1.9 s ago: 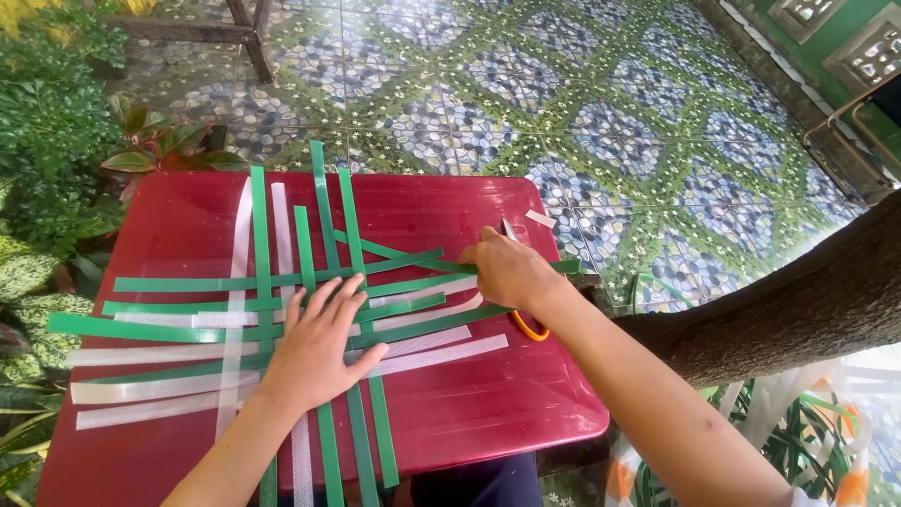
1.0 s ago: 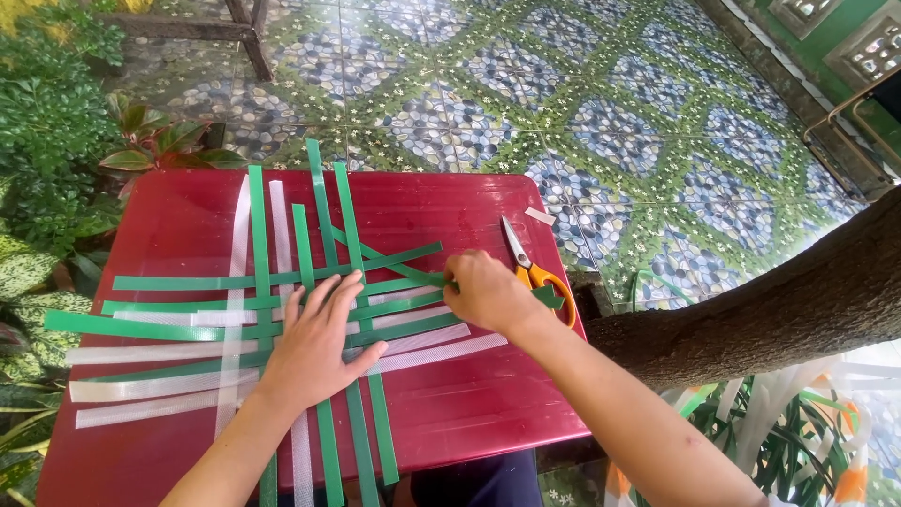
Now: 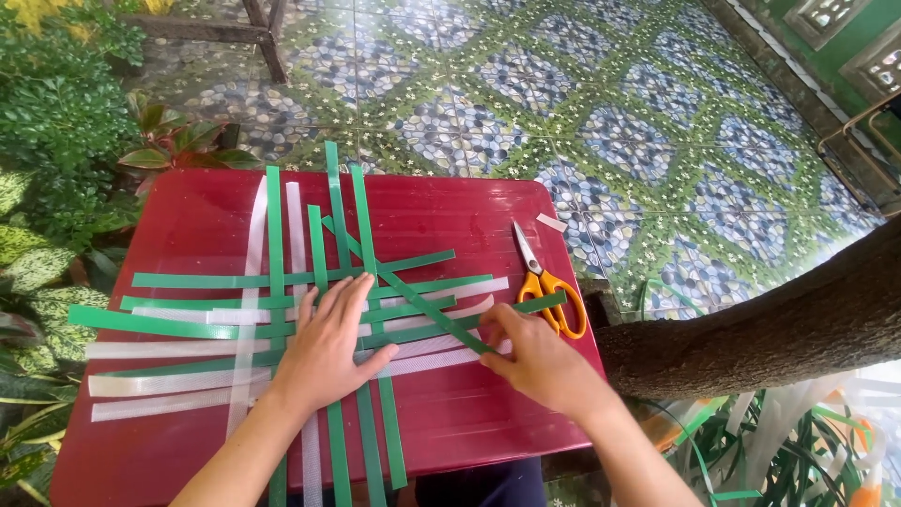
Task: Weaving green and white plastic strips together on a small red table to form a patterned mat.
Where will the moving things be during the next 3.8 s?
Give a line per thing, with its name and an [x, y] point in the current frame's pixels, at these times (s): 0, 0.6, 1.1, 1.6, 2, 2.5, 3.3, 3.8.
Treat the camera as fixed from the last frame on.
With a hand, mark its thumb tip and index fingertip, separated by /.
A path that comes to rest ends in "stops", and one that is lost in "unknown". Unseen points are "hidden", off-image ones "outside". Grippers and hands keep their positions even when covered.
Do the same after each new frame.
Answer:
single green plastic strip: [415, 299] [448, 275] [449, 284] [432, 300] [411, 341] [421, 319] [438, 298] [453, 310]
left hand: [395, 350]/[372, 277] [397, 349]/[376, 281] [397, 349]/[376, 281] [399, 349]/[375, 280] [392, 335]/[375, 281] [373, 333]/[378, 289] stops
right hand: [486, 363]/[482, 334] [561, 301]/[546, 292] [572, 315]/[551, 313] [536, 375]/[518, 350] [438, 453]/[438, 390] [489, 408]/[474, 381] [531, 358]/[520, 335] [533, 365]/[526, 349]

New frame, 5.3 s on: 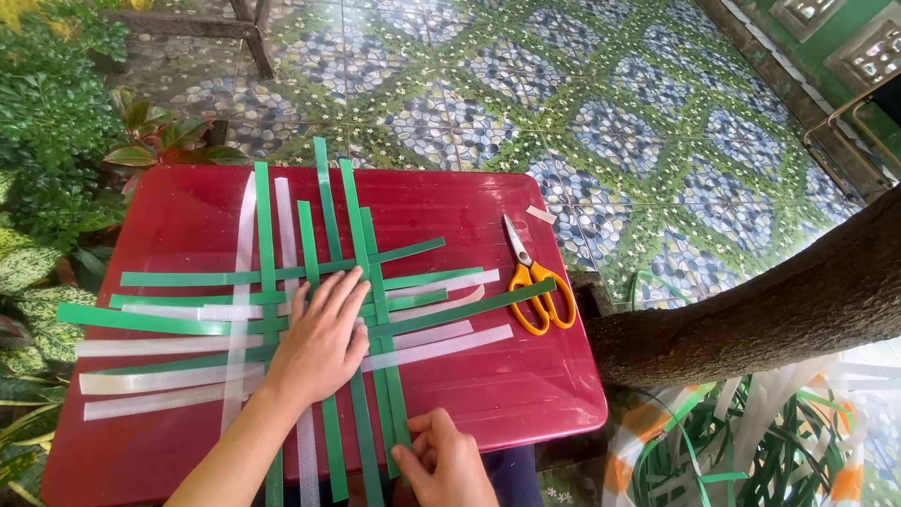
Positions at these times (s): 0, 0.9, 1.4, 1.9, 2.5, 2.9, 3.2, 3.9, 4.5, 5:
single green plastic strip: [389, 345] [390, 344] [390, 344] [391, 344] [425, 309] [438, 302] [446, 290] [449, 283] [447, 295] [445, 293]
left hand: [362, 324]/[369, 284] [362, 325]/[367, 283] [362, 324]/[366, 279] [361, 326]/[372, 282] [360, 327]/[366, 284] [369, 325]/[382, 295] [371, 325]/[382, 295] [371, 325]/[382, 297] [387, 337]/[381, 297] [386, 339]/[389, 306]
right hand: [394, 449]/[409, 437] [396, 446]/[413, 427] [402, 446]/[411, 416] [402, 446]/[411, 416] [499, 387]/[495, 366] [516, 363]/[515, 351] [531, 342]/[527, 328] [538, 330]/[535, 318] [531, 343]/[523, 332] [534, 333]/[527, 325]

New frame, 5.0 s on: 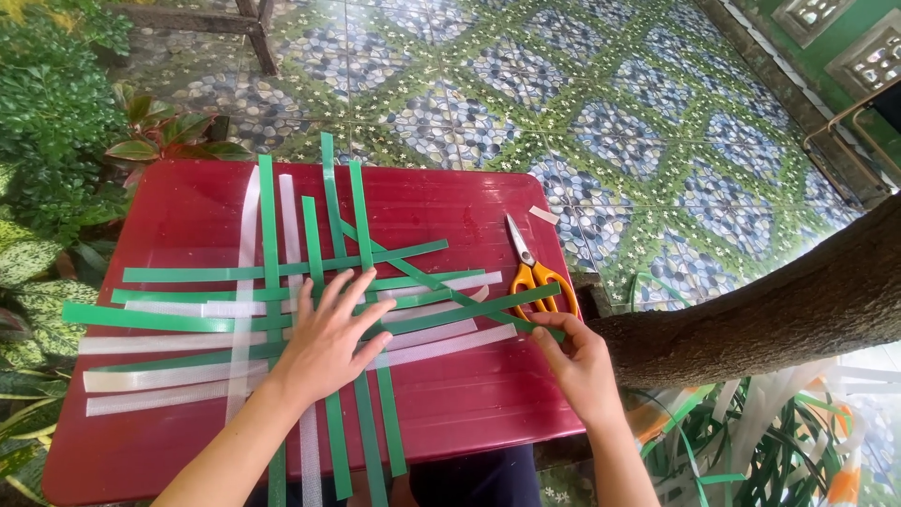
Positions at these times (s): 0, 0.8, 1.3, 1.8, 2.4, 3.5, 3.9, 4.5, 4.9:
single green plastic strip: [449, 292] [444, 285] [447, 288] [443, 291] [518, 209] [489, 201] [487, 257] [449, 301] [454, 294]
left hand: [390, 337]/[393, 304] [411, 364]/[403, 330] [401, 323]/[395, 330] [403, 318]/[408, 317] [406, 327]/[411, 317] [394, 320]/[367, 275] [397, 322]/[370, 260] [401, 321]/[363, 255] [393, 320]/[392, 302]
right hand: [537, 333]/[530, 325] [538, 330]/[531, 320] [535, 330]/[532, 319] [518, 347]/[518, 343] [602, 262]/[601, 260] [503, 294]/[484, 294] [501, 314]/[501, 280] [478, 326]/[452, 311] [490, 320]/[469, 314]

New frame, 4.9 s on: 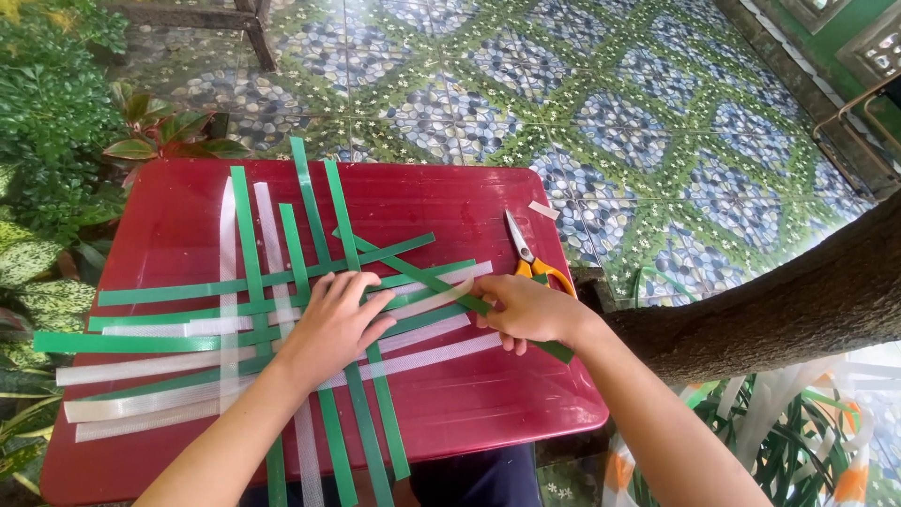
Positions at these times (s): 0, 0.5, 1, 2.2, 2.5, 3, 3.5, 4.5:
single green plastic strip: [450, 292] [462, 260] [456, 259] [453, 276] [452, 275] [453, 273] [459, 295] [451, 307]
left hand: [391, 318]/[390, 300] [393, 299]/[393, 297] [394, 303]/[395, 296] [398, 306]/[404, 304] [396, 305]/[405, 304] [399, 307]/[395, 294] [402, 310]/[402, 310] [419, 317]/[412, 308]
right hand: [487, 318]/[466, 312] [525, 268]/[502, 261] [508, 263]/[495, 257] [490, 270]/[502, 279] [489, 266]/[503, 277] [487, 275]/[498, 281] [492, 290]/[485, 302] [485, 283]/[494, 294]

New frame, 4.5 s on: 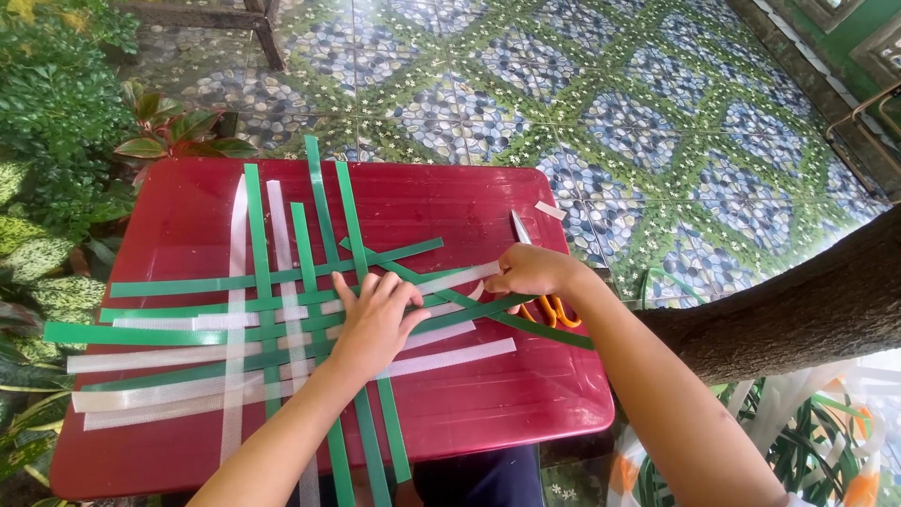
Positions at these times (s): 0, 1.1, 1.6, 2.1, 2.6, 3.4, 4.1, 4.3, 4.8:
left hand: [425, 316]/[417, 307] [433, 320]/[418, 306] [434, 320]/[417, 306] [434, 325]/[426, 309] [434, 326]/[430, 311] [432, 320]/[426, 321] [445, 331]/[423, 316] stops
right hand: [491, 283]/[500, 294] [460, 272]/[496, 246] [436, 286]/[481, 245] [439, 262]/[468, 246] [442, 264]/[462, 254] [485, 325]/[497, 313] [509, 335]/[520, 326] stops

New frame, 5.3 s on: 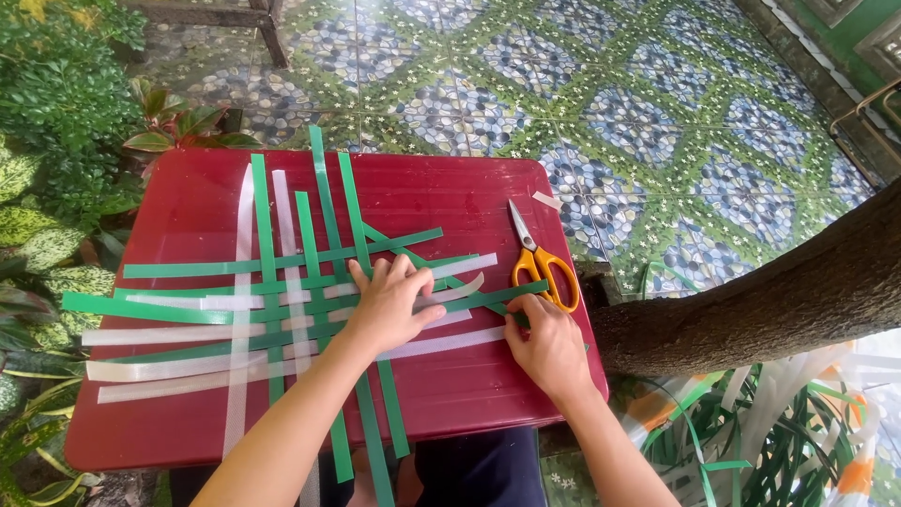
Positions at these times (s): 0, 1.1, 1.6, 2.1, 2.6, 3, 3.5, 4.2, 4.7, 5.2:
single green plastic strip: [467, 290] [484, 269] [466, 286] [452, 301] [446, 305] [449, 303] [426, 306] [430, 305] [435, 300] [445, 285]
left hand: [441, 313]/[424, 300] [441, 311]/[424, 303] [441, 310]/[422, 294] [443, 308]/[422, 274] [428, 301]/[422, 275] [386, 317]/[360, 234] [382, 317]/[356, 243] [400, 329]/[398, 323] [397, 326]/[410, 310] [413, 325]/[408, 334]
right hand: [509, 322]/[511, 315] [566, 269]/[552, 258] [551, 308]/[538, 298] [534, 350]/[524, 336] [518, 364]/[517, 358] [513, 356]/[504, 332] [481, 371]/[468, 331] [497, 362]/[478, 342] [505, 349]/[489, 325] [517, 327]/[503, 306]

